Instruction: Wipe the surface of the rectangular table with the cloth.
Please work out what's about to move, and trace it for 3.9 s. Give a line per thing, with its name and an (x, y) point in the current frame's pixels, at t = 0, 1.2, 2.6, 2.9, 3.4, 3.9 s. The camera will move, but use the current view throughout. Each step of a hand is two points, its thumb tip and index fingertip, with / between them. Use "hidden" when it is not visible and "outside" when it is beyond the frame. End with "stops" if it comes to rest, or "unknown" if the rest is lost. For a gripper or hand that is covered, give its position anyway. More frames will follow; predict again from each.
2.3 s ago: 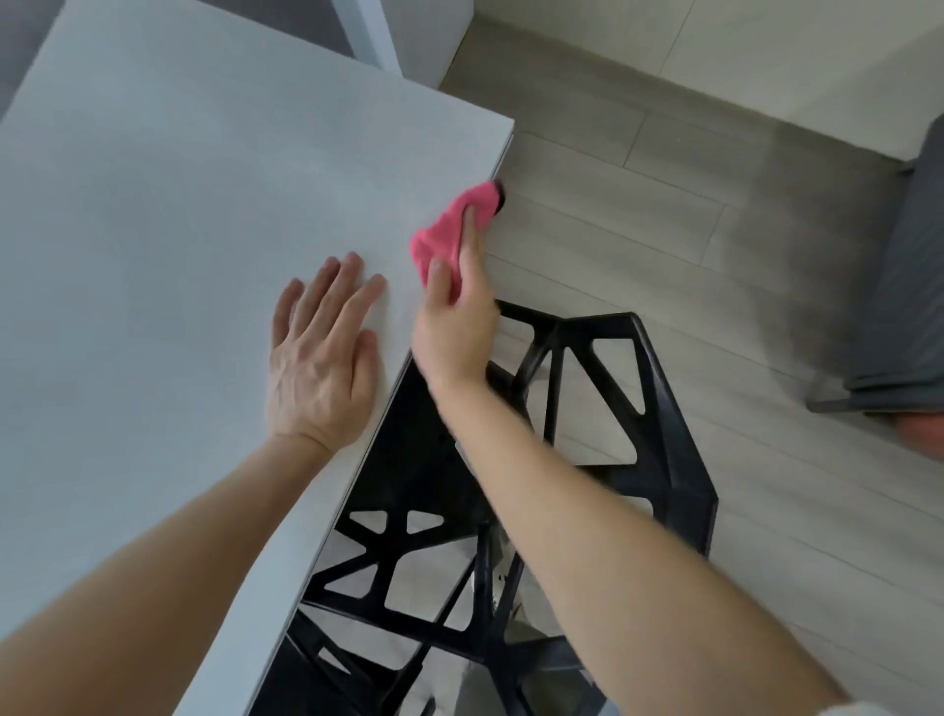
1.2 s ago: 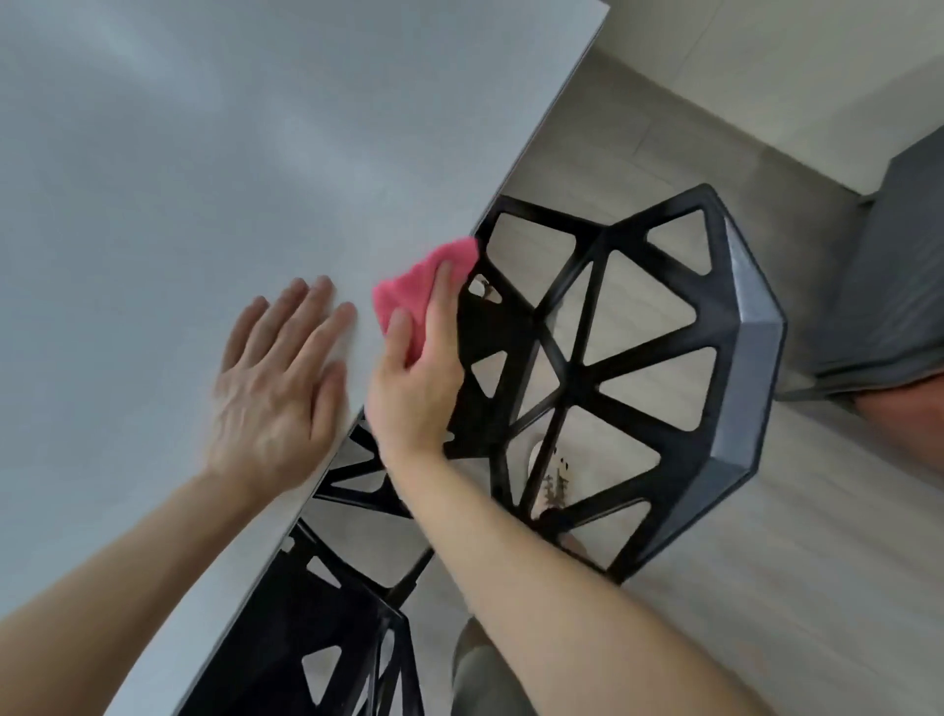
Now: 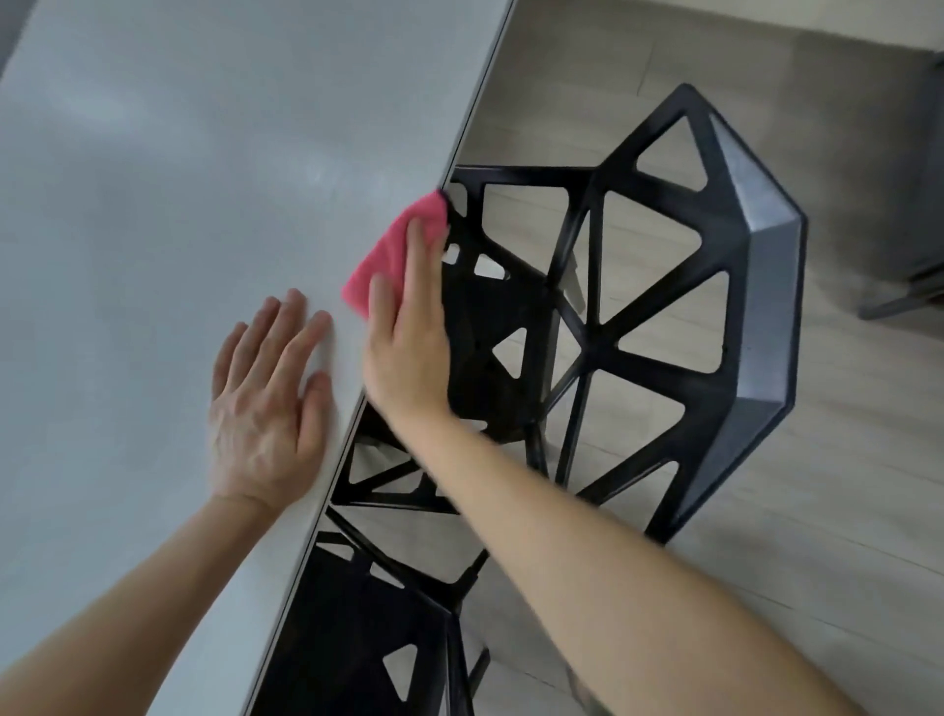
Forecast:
pink cloth with black trim: (395, 258) (411, 221) (338, 415) (295, 534) (312, 494) (323, 453)
left hand: (312, 369)/(316, 312) (299, 372)/(319, 312) (246, 517)/(278, 458) stops
right hand: (382, 266)/(415, 214) (402, 248)/(429, 185) (324, 437)/(355, 369) (279, 560)/(306, 495) (301, 521)/(329, 455) (309, 482)/(339, 413)

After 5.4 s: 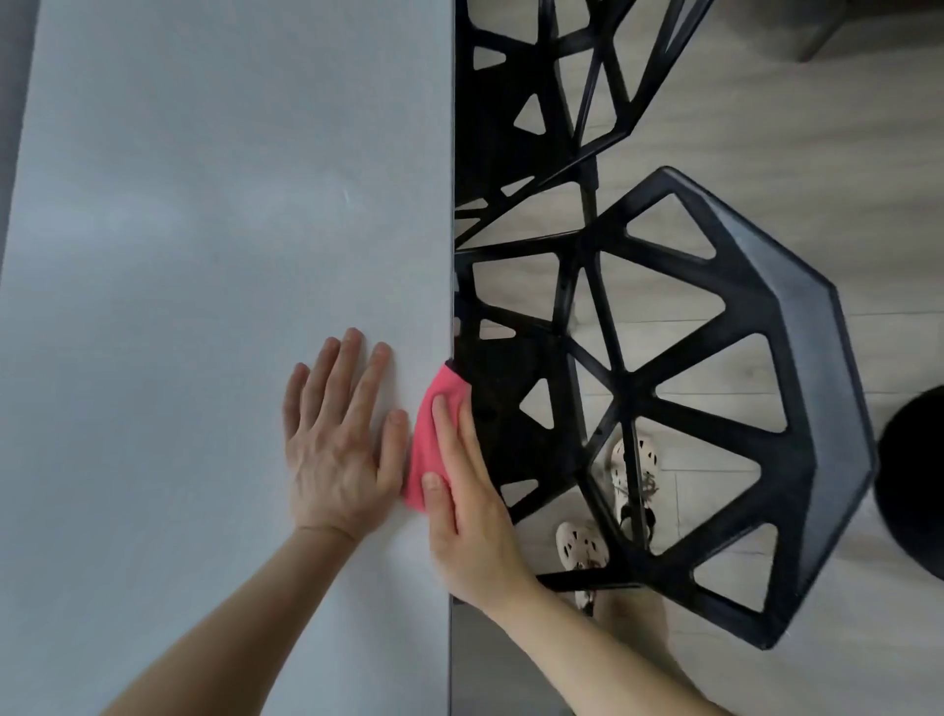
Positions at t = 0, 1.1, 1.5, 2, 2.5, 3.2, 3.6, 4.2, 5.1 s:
pink cloth with black trim: (437, 433) (437, 332) (431, 606) outside (432, 624) outside (429, 677) outside outside
left hand: (390, 405)/(372, 345) (387, 400)/(375, 341) (382, 546)/(392, 505) (364, 708)/(370, 642) (366, 706)/(369, 639) (371, 714)/(376, 645) outside outside outside
right hand: (428, 464)/(436, 391) (435, 358)/(441, 293) (430, 631)/(430, 559) outside (428, 649)/(436, 582) outside (424, 710)/(436, 639) outside/(435, 714) outside

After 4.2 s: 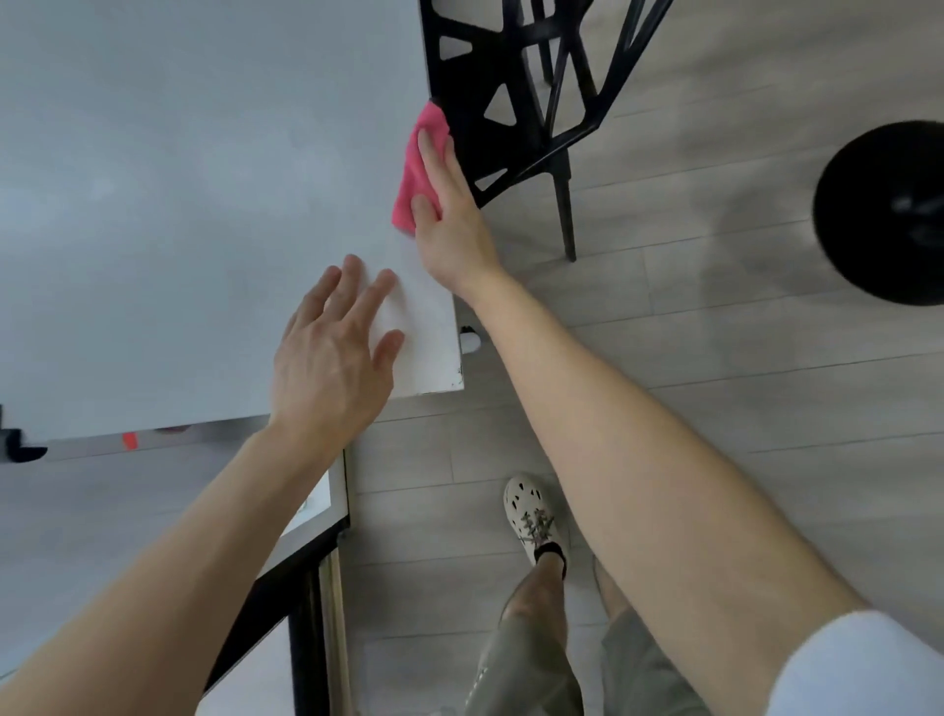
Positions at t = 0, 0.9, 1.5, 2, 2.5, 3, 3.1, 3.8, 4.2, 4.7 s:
pink cloth with black trim: (420, 168) (523, 389) (311, 262) (286, 454) (217, 473) (193, 427) (180, 430) (59, 430) stops
left hand: (393, 327)/(382, 266) (408, 325)/(389, 269) (212, 321)/(286, 286) (237, 505)/(260, 459) (176, 456)/(208, 499) (200, 408)/(186, 433) (186, 405)/(177, 434) (81, 421)/(35, 449) (72, 428)/(41, 450) (71, 432)/(44, 449)
right hand: (420, 196)/(420, 127) (509, 353)/(522, 336) (254, 244)/(312, 272) (264, 286)/(262, 320) (171, 310)/(164, 321) (158, 350)/(91, 362) (162, 351)/(92, 360) (156, 347)/(88, 359) (154, 346)/(87, 359) (164, 350)/(92, 356)

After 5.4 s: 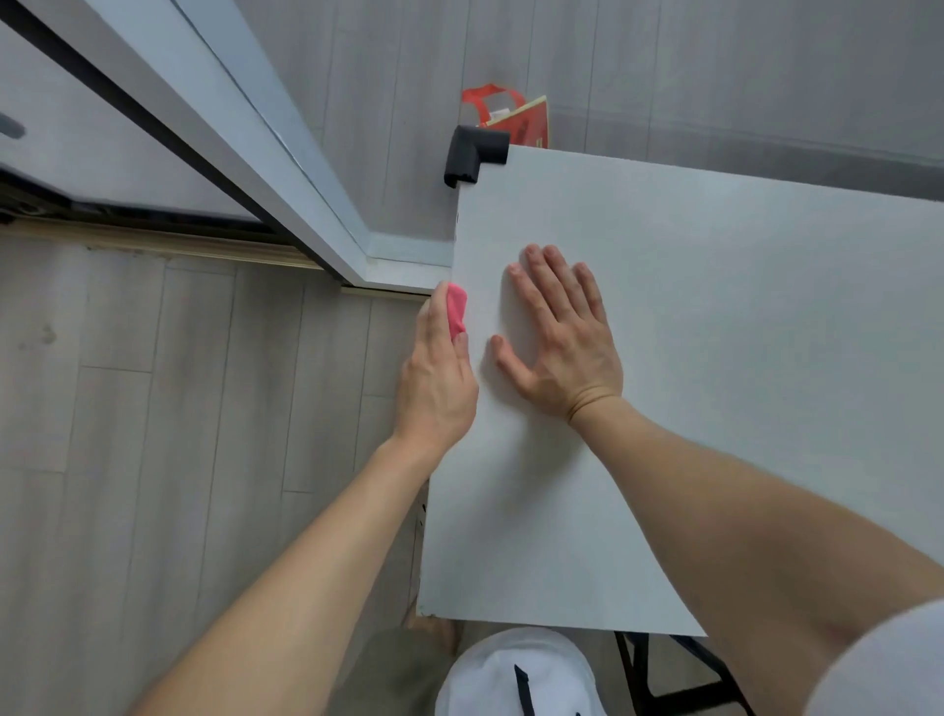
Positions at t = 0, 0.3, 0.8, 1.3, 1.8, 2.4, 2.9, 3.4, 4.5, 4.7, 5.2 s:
pink cloth with black trim: (454, 313) (463, 250) (462, 235) (463, 236) (456, 330) (451, 399) (448, 402) (448, 406) (442, 452) (457, 309) (437, 300)
left hand: (458, 330)/(438, 281) (467, 271)/(446, 222) (470, 259)/(452, 202) (467, 258)/(452, 205) (458, 354)/(451, 307) (452, 422)/(445, 369) (449, 425)/(442, 373) (453, 428)/(444, 371) (445, 471)/(438, 420) (461, 329)/(454, 277) (434, 327)/(428, 267)
right hand: (502, 329)/(530, 256) (507, 328)/(531, 257) (516, 323)/(529, 255) (516, 324)/(528, 256) (514, 323)/(522, 269) (472, 488)/(484, 422) (485, 483)/(486, 424) (493, 481)/(486, 423) (486, 488)/(487, 426) (485, 482)/(485, 430) (521, 362)/(511, 330)

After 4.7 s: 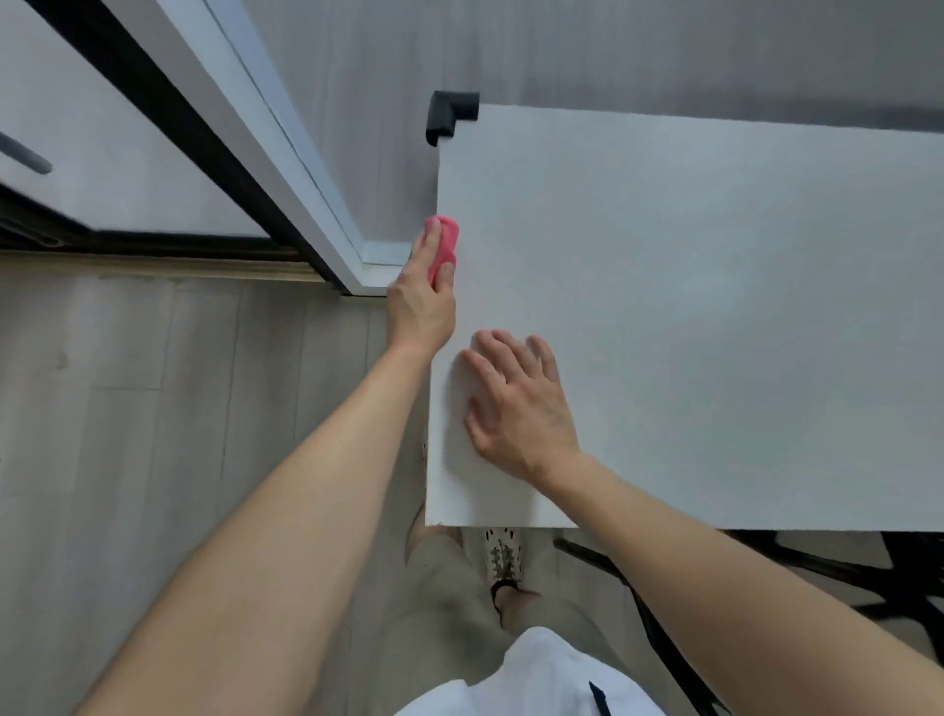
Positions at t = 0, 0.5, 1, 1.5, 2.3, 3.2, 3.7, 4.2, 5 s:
pink cloth with black trim: (443, 247) (424, 238) (493, 214) (566, 214) (601, 166) (643, 121) (645, 122) (613, 123) (516, 114)
left hand: (447, 263)/(438, 219) (423, 262)/(415, 211) (465, 211)/(479, 222) (531, 208)/(537, 209) (526, 204)/(515, 153) (524, 323)/(505, 177) (523, 323)/(506, 177) (526, 322)/(507, 176) (528, 321)/(500, 181)
right hand: (479, 400)/(476, 353) (503, 288)/(492, 264) (498, 212)/(497, 222) (597, 211)/(594, 207) (608, 145)/(614, 147) (616, 112)/(629, 129) (621, 118)/(628, 121) (584, 100)/(595, 120) (489, 99)/(499, 121)

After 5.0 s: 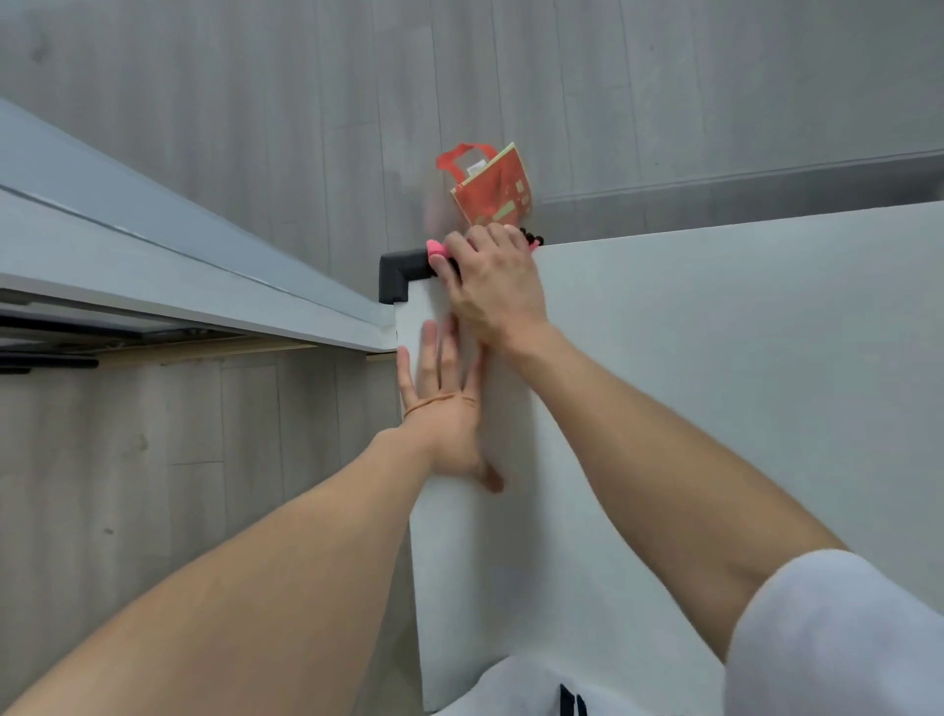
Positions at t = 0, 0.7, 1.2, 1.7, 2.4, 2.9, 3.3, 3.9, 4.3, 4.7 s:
pink cloth with black trim: (478, 251) (724, 223) (720, 223) (742, 220) (905, 204) (860, 206) (591, 234) (741, 334) (788, 684) outside
left hand: (512, 491)/(469, 331) (510, 497)/(477, 327) (512, 501)/(473, 328) (637, 467)/(570, 296) (643, 470)/(567, 299) (643, 475)/(568, 300) (643, 469)/(566, 297) (634, 469)/(573, 294) (620, 613)/(626, 568) outside
right hand: (445, 246)/(461, 258) (689, 215)/(699, 234) (685, 224)/(698, 236) (704, 221)/(715, 228) (878, 199)/(872, 208) (827, 202)/(812, 203) (552, 247)/(556, 247) (716, 350)/(695, 345) (774, 688)/(751, 651) outside

